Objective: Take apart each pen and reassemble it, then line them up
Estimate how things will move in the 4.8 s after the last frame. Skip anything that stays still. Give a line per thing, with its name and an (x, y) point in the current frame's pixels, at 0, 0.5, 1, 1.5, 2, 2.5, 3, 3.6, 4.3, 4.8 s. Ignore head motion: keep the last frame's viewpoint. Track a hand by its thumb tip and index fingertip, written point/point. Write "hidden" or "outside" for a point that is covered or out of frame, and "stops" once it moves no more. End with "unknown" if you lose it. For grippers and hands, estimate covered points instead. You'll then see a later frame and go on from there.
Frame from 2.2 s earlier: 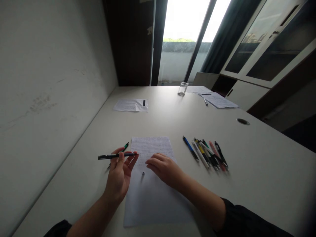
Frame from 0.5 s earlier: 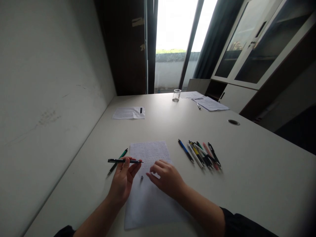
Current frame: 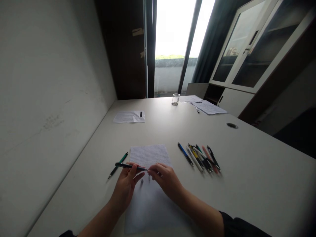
black pen barrel: (129, 167) (120, 163) (129, 164) (145, 173) (164, 175) (165, 177) (166, 178) (145, 172) (126, 158) (127, 161)
black and clear ink refill: (146, 170) (161, 164) (144, 183) (144, 183) (144, 183) (144, 183) (144, 183) (144, 183) (144, 182) (151, 176)
left hand: (134, 166)/(136, 166) (126, 160)/(127, 162) (132, 163)/(134, 169) (148, 180)/(143, 189) (133, 166)/(133, 172) (135, 170)/(136, 173) (135, 169)/(136, 172) (139, 174)/(143, 166) (127, 163)/(130, 161) (128, 163)/(131, 162)
right hand: (149, 171)/(150, 174) (168, 168)/(166, 167) (163, 183)/(157, 183) (147, 166)/(147, 171) (162, 165)/(164, 170) (165, 160)/(169, 168) (165, 176)/(169, 177) (147, 175)/(148, 172) (146, 187)/(150, 188) (154, 176)/(152, 177)

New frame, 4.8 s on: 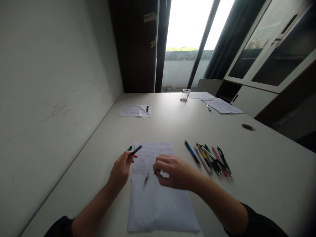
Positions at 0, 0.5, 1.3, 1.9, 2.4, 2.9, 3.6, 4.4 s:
black pen barrel: (131, 155) (136, 158) (137, 158) (137, 158) (137, 159) (138, 159) (139, 160) (135, 156)
small spring of black pen: (148, 174) (148, 174) (149, 173) (154, 158) (156, 152) (152, 155) (153, 158) (148, 150)
black and clear ink refill: (156, 172) (159, 149) (152, 153) (151, 153) (152, 153) hidden hidden (149, 149)
left hand: (132, 157)/(136, 157) (136, 162)/(140, 160) (136, 162)/(141, 160) (136, 162)/(140, 159) (136, 162)/(140, 160) (138, 163)/(142, 162) (138, 163)/(142, 163) (133, 160)/(138, 157)
right hand: (160, 174)/(157, 175) (168, 148)/(169, 145) (148, 176)/(148, 173) (155, 160)/(155, 159) (159, 152)/(160, 152) (155, 156)/(156, 157) (154, 158)/(156, 159) (147, 182)/(142, 177)

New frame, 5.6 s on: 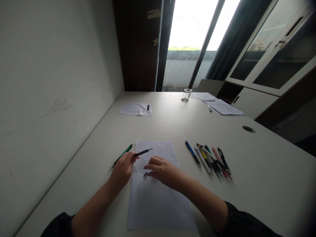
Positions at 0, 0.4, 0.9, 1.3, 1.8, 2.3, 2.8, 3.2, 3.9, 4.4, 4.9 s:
black pen barrel: (136, 155) (136, 155) (137, 156) (140, 159) (143, 160) (144, 163) (147, 165) (146, 164) (146, 165) stops
silver tip cone of black pen: (146, 174) (145, 175) (157, 162) (161, 154) (157, 158) (158, 159) (161, 161) (160, 160) (161, 162) (162, 164) (162, 165)
small spring of black pen: (150, 149) (150, 150) (150, 151) (155, 155) hidden hidden hidden hidden hidden hidden hidden
black and clear ink refill: (151, 149) (151, 149) (152, 150) (156, 155) hidden hidden hidden hidden hidden hidden hidden
left hand: (134, 159)/(139, 157) (135, 158)/(139, 157) (135, 159)/(139, 157) (138, 162)/(142, 162) (140, 164)/(144, 163) (142, 167)/(146, 166) (144, 169)/(149, 168) (143, 168)/(148, 166) (143, 169)/(148, 167) (143, 169)/(148, 168) (141, 169)/(148, 168)
right hand: (149, 175)/(145, 170) (149, 178)/(149, 180) (157, 163)/(157, 163) (162, 156)/(163, 154) (159, 160)/(158, 157) (159, 158)/(158, 160) (161, 158)/(163, 167) (160, 162)/(159, 160) (161, 165)/(159, 162) (160, 167)/(160, 165) (160, 167)/(161, 169)

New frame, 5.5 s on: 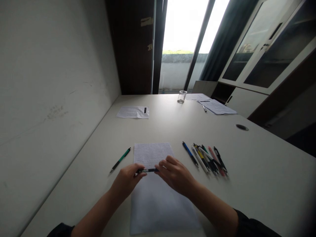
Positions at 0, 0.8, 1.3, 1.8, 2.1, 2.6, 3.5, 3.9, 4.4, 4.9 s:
black pen barrel: (151, 170) (189, 150) (202, 146) (206, 147) (203, 149) (195, 156) stops
green pen barrel: (120, 160) (120, 160) (120, 160) (122, 158) (121, 159) (123, 155) (139, 170) stops
silver tip cone of black pen: (170, 167) (183, 165) (196, 159) hidden hidden hidden hidden hidden hidden hidden
silver tip cone of green pen: (111, 172) (111, 172) (111, 172) (114, 172) (116, 172) (119, 172) (157, 172) stops
left hand: (144, 174)/(144, 170) (142, 166)/(141, 165) (140, 166)/(140, 165) (125, 159)/(125, 156) (122, 160)/(121, 157) (125, 157)/(124, 154) (144, 170)/(141, 171) (142, 171)/(139, 173) (144, 171)/(142, 173) (144, 172)/(141, 173)
right hand: (158, 173)/(156, 168) (188, 148)/(191, 135) (203, 143)/(208, 132) (204, 143)/(209, 132) (200, 146)/(201, 136) (196, 148)/(195, 144) (154, 174)/(159, 179) (155, 176)/(160, 180) (158, 169)/(160, 177) (156, 172)/(158, 176)

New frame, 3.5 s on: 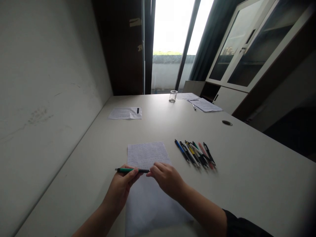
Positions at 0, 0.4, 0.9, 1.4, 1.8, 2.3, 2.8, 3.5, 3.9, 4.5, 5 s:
green pen barrel: (133, 170) (133, 173) (134, 172) (134, 172) (134, 172) (133, 172) (133, 172) (133, 171) (131, 171) (128, 170) (116, 168)
small spring of green pen: hidden hidden hidden hidden hidden hidden hidden hidden hidden (147, 166) (136, 164)
left hand: (137, 170)/(135, 172) (136, 172)/(132, 174) (138, 172)/(136, 173) (138, 172)/(135, 173) (138, 172)/(135, 174) (138, 171)/(134, 174) (137, 170)/(134, 173) (137, 170)/(135, 173) (136, 169)/(136, 170) (131, 166)/(131, 164) (121, 162)/(121, 158)
right hand: (148, 173)/(154, 178) (149, 175)/(154, 179) (152, 168)/(153, 176) (149, 171)/(151, 174) (151, 170)/(152, 173) (150, 171)/(150, 171) (149, 173)/(148, 168) (151, 170)/(151, 170) (150, 171)/(152, 170) (151, 170)/(151, 169) (150, 172)/(148, 172)

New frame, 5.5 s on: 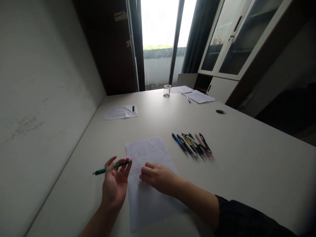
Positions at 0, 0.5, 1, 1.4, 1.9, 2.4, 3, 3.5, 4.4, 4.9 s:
green pen barrel: (112, 168) (119, 167) (124, 167) (121, 167) (118, 166) (117, 166) (121, 167) (118, 166) (118, 166) (128, 169)
small spring of green pen: (131, 162) (138, 165) (142, 167) (145, 165) (146, 163) (148, 177) (148, 176) (148, 176) (148, 176) hidden
thin dark ink refill: hidden hidden hidden (142, 166) (139, 164) (139, 163) (145, 166) (156, 154) (156, 176) hidden
left hand: (116, 161)/(116, 157) (124, 162)/(123, 158) (128, 162)/(128, 159) (123, 162)/(123, 158) (120, 161)/(119, 157) (119, 160)/(118, 157) (124, 161)/(124, 157) (122, 161)/(121, 158) (120, 161)/(124, 159) (127, 162)/(134, 160)
right hand: (145, 179)/(145, 180) (143, 169)/(142, 164) (143, 169)/(144, 168) (147, 166)/(147, 167) (151, 164)/(151, 165) (151, 174)/(149, 175) (147, 168)/(148, 168) (167, 155)/(165, 156) (164, 177)/(160, 178) (144, 177)/(143, 171)

